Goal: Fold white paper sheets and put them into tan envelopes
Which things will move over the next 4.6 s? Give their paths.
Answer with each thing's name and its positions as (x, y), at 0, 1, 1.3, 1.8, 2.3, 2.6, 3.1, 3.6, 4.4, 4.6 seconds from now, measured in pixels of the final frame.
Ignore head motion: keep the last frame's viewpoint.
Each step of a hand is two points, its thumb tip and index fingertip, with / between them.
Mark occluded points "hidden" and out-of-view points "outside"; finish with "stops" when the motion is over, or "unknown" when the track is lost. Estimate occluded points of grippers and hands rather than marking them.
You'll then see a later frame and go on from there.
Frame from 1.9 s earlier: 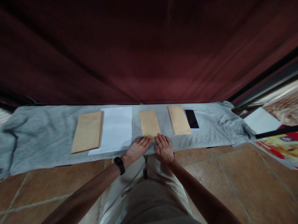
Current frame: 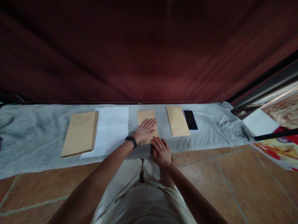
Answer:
left hand: (155, 131)/(157, 123) (155, 142)/(160, 135) (154, 145)/(160, 138) (153, 151)/(157, 141) (150, 155)/(152, 144) (148, 156)/(150, 145) stops
right hand: (154, 149)/(151, 141) (154, 150)/(154, 143) (154, 150)/(154, 143) (154, 150)/(154, 143) (151, 150)/(151, 140) (156, 150)/(156, 140) (148, 139)/(149, 130) (149, 132)/(151, 124) (149, 129)/(152, 122) (151, 137)/(152, 128)

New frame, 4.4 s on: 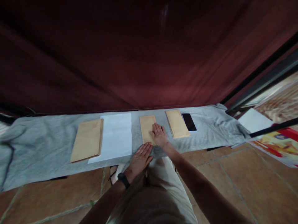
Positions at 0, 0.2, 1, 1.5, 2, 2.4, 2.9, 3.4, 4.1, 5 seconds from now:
tan envelope: (149, 129) (149, 129) (150, 131) (157, 124) (154, 132) (150, 132) stops
left hand: (152, 157)/(153, 147) (152, 156)/(153, 147) (145, 144)/(143, 140) (146, 137)/(146, 136) (147, 139)/(142, 134) (146, 140)/(141, 130) (144, 137)/(145, 131) (154, 127)/(155, 120) (156, 136)/(159, 129) (157, 149)/(161, 141)
right hand: (151, 132)/(153, 125) (153, 140)/(154, 131) (155, 150)/(155, 140) (162, 136)/(159, 133) (158, 143)/(159, 146) (160, 148)/(156, 147) (157, 154)/(154, 146) stops

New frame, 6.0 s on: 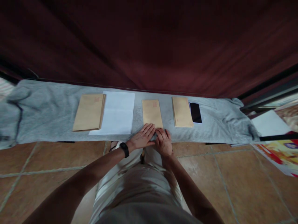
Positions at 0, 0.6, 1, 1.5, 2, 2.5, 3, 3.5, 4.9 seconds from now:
tan envelope: (152, 114) (152, 114) (152, 114) (154, 113) (147, 112) (175, 111) (182, 110) stops
left hand: (155, 144)/(155, 129) (152, 142)/(155, 131) (150, 141)/(152, 131) (153, 133)/(153, 127) unknown
right hand: (157, 138)/(155, 130) (160, 137)/(159, 128) (162, 132)/(162, 127) (162, 125)/(162, 126) (151, 134)/(148, 131) (186, 128)/(181, 130) (196, 125)/(193, 123) (195, 125)/(190, 124) (194, 127)/(193, 124)

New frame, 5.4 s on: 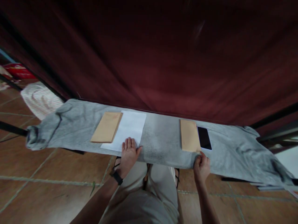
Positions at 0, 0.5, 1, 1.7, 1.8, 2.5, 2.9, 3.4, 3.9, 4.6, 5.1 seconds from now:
white paper sheet: (129, 130) (130, 130) (128, 130) (158, 139) (159, 139) (160, 138) stops
left hand: (140, 146)/(132, 139) (134, 144)/(135, 142) (133, 140)/(133, 135) (171, 157)/(174, 153) (173, 159)/(175, 155) (152, 155)/(154, 148) (159, 143)/(160, 137) (164, 134)/(164, 127) (157, 129)/(155, 122) stops
right hand: (200, 157)/(200, 152) (199, 158)/(199, 152) (199, 159)/(199, 153) (182, 151)/(177, 148) (180, 149)/(175, 148) (176, 147)/(174, 141) (167, 147)/(167, 140) (164, 147)/(165, 139) (161, 135)/(162, 129) (168, 125)/(172, 120) (165, 147)/(168, 138)

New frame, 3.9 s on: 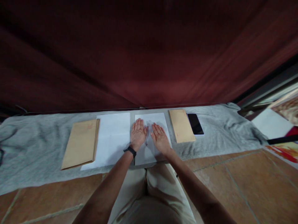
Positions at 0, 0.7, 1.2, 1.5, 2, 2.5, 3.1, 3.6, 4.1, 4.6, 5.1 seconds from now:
white paper sheet: (152, 136) (152, 136) (152, 136) (152, 136) (152, 136) (152, 136) (152, 136) (153, 143) (153, 145) (154, 141) (154, 143)
left hand: (146, 128)/(142, 121) (146, 128)/(142, 121) (147, 128)/(143, 121) (148, 132)/(146, 123) (152, 154)/(152, 143) (155, 165)/(156, 152) (147, 162)/(152, 153) (144, 169)/(149, 163) (129, 170)/(143, 160) (132, 163)/(146, 153) (152, 151)/(158, 147)
right hand: (152, 135)/(152, 127) (157, 121)/(160, 114) (159, 146)/(161, 136) (161, 148)/(163, 137) (162, 147)/(163, 137) (161, 148)/(163, 138) (162, 148)/(161, 139) (171, 165)/(166, 157) (173, 160)/(168, 157) (173, 156)/(165, 149) (173, 158)/(165, 155)

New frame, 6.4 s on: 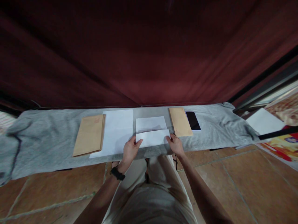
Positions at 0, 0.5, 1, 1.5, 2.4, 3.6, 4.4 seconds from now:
left hand: (141, 140)/(140, 141) (141, 135)/(135, 129) (140, 138)/(140, 134) (140, 135)/(139, 131) (139, 136)/(138, 132) (138, 134)/(138, 130) (138, 133)/(138, 129)
right hand: (167, 137)/(167, 140) (167, 136)/(167, 135) (167, 134)/(166, 133) (168, 131)/(168, 130) (167, 131)/(167, 128) (165, 129)/(165, 127) (165, 129)/(165, 125)

